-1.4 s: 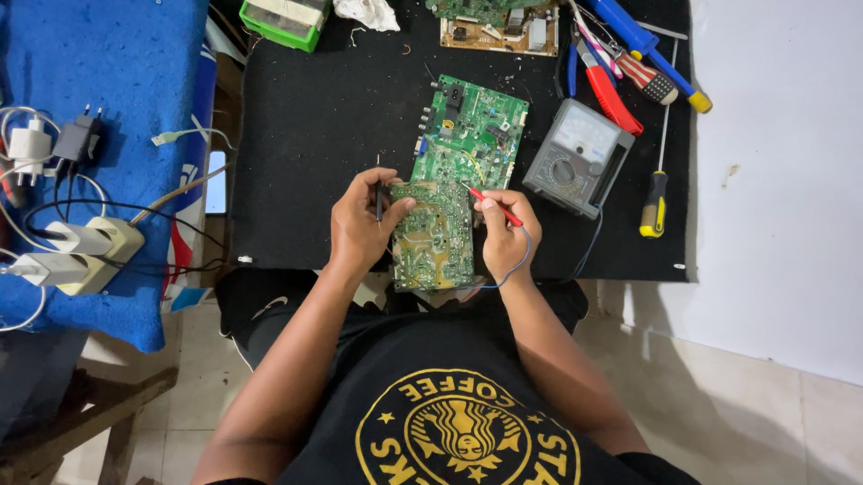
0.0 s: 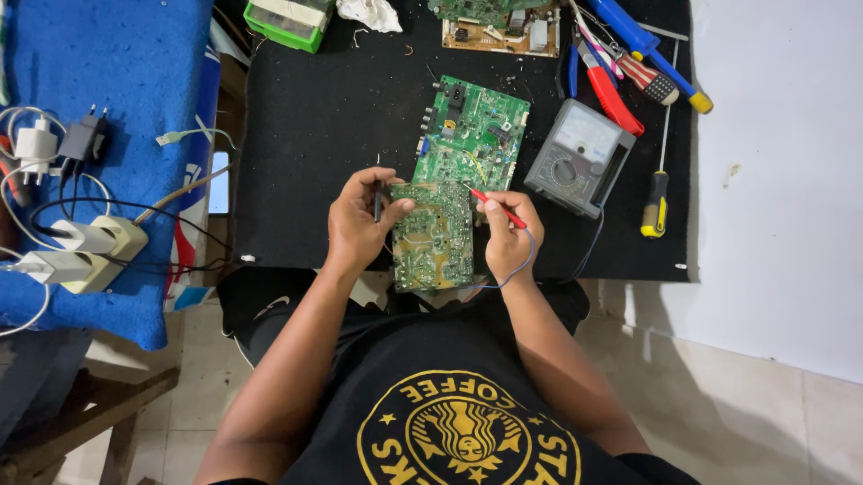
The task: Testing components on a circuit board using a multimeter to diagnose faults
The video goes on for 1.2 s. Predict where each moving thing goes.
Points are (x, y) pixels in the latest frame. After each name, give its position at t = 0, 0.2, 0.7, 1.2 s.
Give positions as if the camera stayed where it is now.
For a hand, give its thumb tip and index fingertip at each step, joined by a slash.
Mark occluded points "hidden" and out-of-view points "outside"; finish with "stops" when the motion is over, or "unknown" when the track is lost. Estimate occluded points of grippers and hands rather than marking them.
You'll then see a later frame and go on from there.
red multimeter probe: (499, 209) (503, 209) (516, 203) (522, 198)
right hand: (489, 201)/(487, 197) (494, 202)/(494, 194) (504, 199)/(505, 192) (511, 195)/(507, 191)

